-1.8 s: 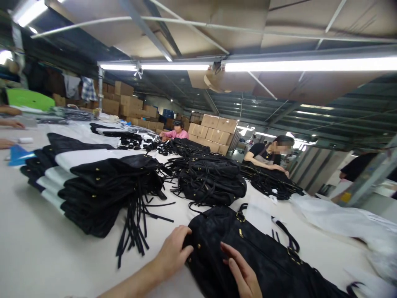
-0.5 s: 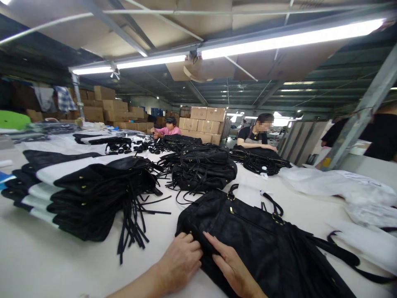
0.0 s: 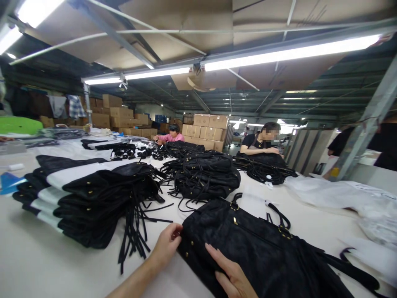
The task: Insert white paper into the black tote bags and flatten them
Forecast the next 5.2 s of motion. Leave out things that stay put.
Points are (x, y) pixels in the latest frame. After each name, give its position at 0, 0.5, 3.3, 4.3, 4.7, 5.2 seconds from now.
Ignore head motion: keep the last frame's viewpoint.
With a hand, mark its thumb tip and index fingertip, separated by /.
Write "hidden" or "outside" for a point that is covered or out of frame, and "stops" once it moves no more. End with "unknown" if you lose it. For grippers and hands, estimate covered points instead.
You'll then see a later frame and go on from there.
black tote bag: (254, 255) (254, 251) (251, 227) (249, 230) stops
left hand: (179, 241)/(185, 232) (190, 248)/(190, 241) (203, 215)/(208, 212) (215, 201)/(213, 205) (210, 202)/(209, 203) (217, 209)/(217, 207)
right hand: (218, 274)/(206, 248) (218, 282)/(202, 251) (221, 210)/(215, 212) (222, 209)/(221, 216) stops

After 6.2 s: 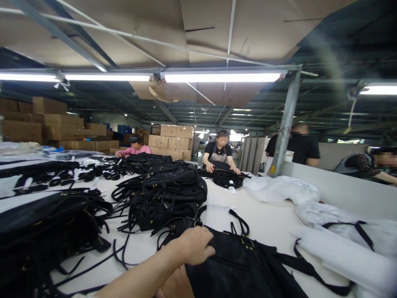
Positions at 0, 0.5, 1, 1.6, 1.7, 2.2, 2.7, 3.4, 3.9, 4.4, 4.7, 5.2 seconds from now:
black tote bag: (222, 269) (223, 275) outside outside outside (214, 289) (214, 287) (215, 287) (216, 288) (227, 280) (231, 280) (226, 281)
left hand: (214, 250)/(211, 241) (201, 253)/(204, 238) (203, 262)/(208, 259) outside outside outside outside outside outside outside outside outside
right hand: (150, 279)/(151, 255) (155, 284)/(155, 269) outside outside/(281, 280) outside outside outside (278, 279)/(289, 289) (292, 277)/(286, 276) outside unknown

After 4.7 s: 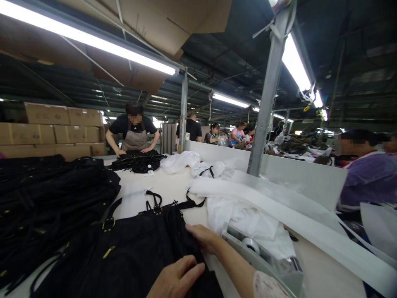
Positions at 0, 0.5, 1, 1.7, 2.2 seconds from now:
black tote bag: (130, 258) (127, 262) (123, 266) (124, 271) (125, 274)
left hand: (185, 285)/(206, 267) (189, 281)/(203, 270) (195, 285)/(203, 274) (188, 297)/(196, 259) outside/(208, 269)

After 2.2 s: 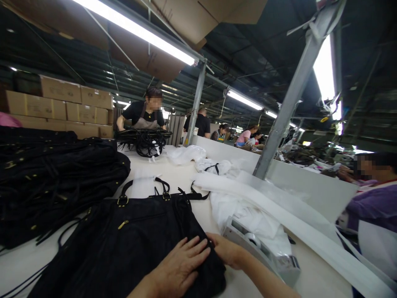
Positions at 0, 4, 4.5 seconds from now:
black tote bag: (138, 244) (138, 265) (139, 274)
white paper strip: (143, 188) (141, 256) (140, 268)
left hand: (191, 275)/(213, 251) outside outside
right hand: (200, 254)/(196, 245) (163, 270)/(154, 280) outside

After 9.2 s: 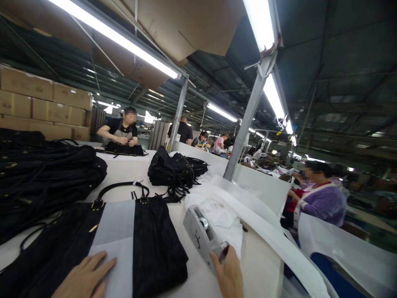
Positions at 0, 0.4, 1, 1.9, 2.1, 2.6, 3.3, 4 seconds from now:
gray tape dispenser: (204, 237) (199, 231) stops
piece of clear tape: hidden hidden (212, 232) (125, 246) (124, 236) (126, 241) stops
right hand: (213, 250)/(221, 244) (225, 224)/(218, 234) (209, 229)/(215, 234) (123, 246)/(127, 247) (124, 240)/(127, 241) (125, 237)/(129, 239) (130, 237)/(131, 238) (131, 233)/(135, 226)

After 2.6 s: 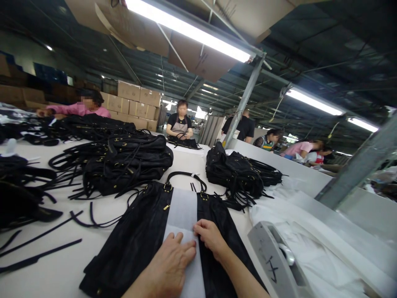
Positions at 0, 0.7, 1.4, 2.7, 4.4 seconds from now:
left hand: (184, 271)/(197, 255) (182, 269)/(193, 260) (186, 270)/(197, 248) (174, 260)/(181, 236) (180, 268)/(181, 247)
right hand: (193, 226)/(196, 230) (196, 228)/(197, 230) (196, 223)/(200, 219) (219, 226)/(216, 223) (226, 274)/(241, 279)

